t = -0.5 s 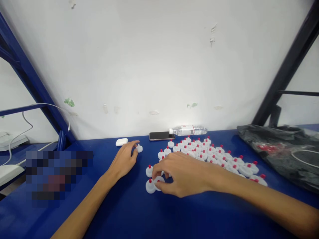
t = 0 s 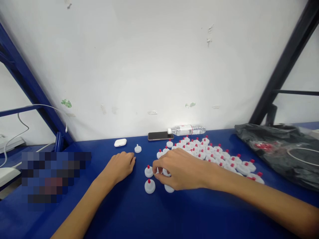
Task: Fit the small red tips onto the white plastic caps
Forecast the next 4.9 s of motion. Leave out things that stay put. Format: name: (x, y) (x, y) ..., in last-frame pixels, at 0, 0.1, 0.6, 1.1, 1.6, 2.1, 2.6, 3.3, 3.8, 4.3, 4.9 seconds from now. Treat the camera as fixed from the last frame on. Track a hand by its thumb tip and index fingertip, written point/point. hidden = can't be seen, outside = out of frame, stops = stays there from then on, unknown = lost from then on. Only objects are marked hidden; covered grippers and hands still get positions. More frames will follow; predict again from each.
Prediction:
white plastic cap: (138, 149) (138, 149) (138, 149) (138, 149) (138, 149) (138, 149) (138, 149) (139, 152) (139, 154) stops
left hand: (134, 157)/(131, 164) (134, 157)/(131, 163) (142, 155)/(139, 158) (130, 138)/(130, 149) (127, 150)/(128, 148) (131, 149)/(130, 145) (130, 141)/(131, 140) (142, 145)/(145, 144) (142, 147)/(143, 146) (144, 148)/(142, 148) (143, 149)/(143, 149)
right hand: (161, 174)/(161, 177) (160, 173)/(161, 176) (157, 169)/(160, 174) (157, 169)/(159, 174) (157, 170)/(158, 175) (158, 171)/(159, 176) (157, 170)/(157, 175) (155, 172)/(157, 176) (155, 173)/(156, 176) (154, 176)/(160, 179) (153, 176)/(161, 179)

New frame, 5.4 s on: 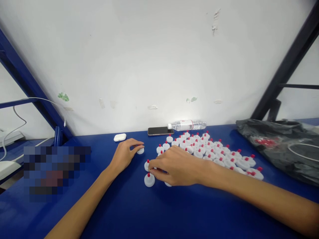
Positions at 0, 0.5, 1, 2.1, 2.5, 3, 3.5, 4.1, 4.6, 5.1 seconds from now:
white plastic cap: (141, 151) (139, 148) (143, 137) (152, 146) (159, 138) (183, 128) (194, 132) (205, 135) stops
left hand: (143, 144)/(145, 144) (141, 143)/(142, 145) (144, 142)/(149, 137) (153, 153)/(159, 148) (153, 151)/(153, 142) (141, 144)/(147, 138) (142, 141)/(142, 145) (143, 143)/(142, 147) stops
right hand: (153, 170)/(161, 173) (154, 168)/(162, 172) (152, 147)/(151, 128) (153, 162)/(140, 140) (154, 149)/(150, 135) (177, 126)/(176, 127) (187, 148)/(191, 151) (206, 122)/(209, 132) (191, 143)/(190, 144) (189, 152)/(187, 153)

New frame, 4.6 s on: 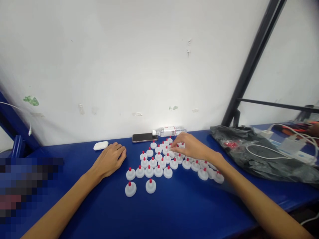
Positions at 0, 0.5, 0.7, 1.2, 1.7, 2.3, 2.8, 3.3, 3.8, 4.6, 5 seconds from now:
right hand: (172, 149)/(171, 150) (170, 158)/(169, 159) (170, 157)/(169, 158) (172, 145)/(171, 147) (211, 122)/(212, 126) (192, 138)/(194, 136) (190, 140)/(192, 138) stops

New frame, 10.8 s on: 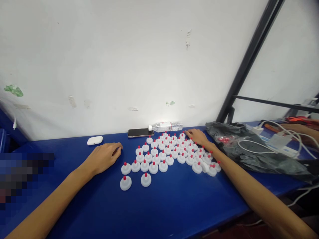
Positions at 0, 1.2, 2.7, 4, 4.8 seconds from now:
left hand: (120, 148)/(122, 152) (120, 149)/(122, 152) (120, 148)/(122, 151) (126, 149)/(129, 154) (133, 157)/(136, 157)

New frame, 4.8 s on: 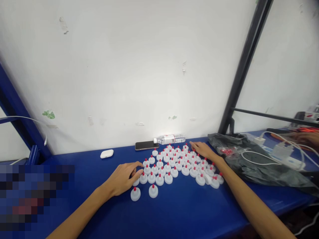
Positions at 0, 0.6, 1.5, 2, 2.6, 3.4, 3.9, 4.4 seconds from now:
white plastic cap with red tip: (136, 181) (136, 180) (135, 169) (131, 164) (125, 163) (128, 163) (128, 162) (130, 161)
left hand: (142, 169)/(144, 169) (142, 174)/(142, 171) (141, 163)/(137, 167) (136, 155)/(131, 162) (129, 152)/(126, 162) (130, 153)/(130, 161) (129, 156)/(132, 159) (131, 155)/(134, 160)

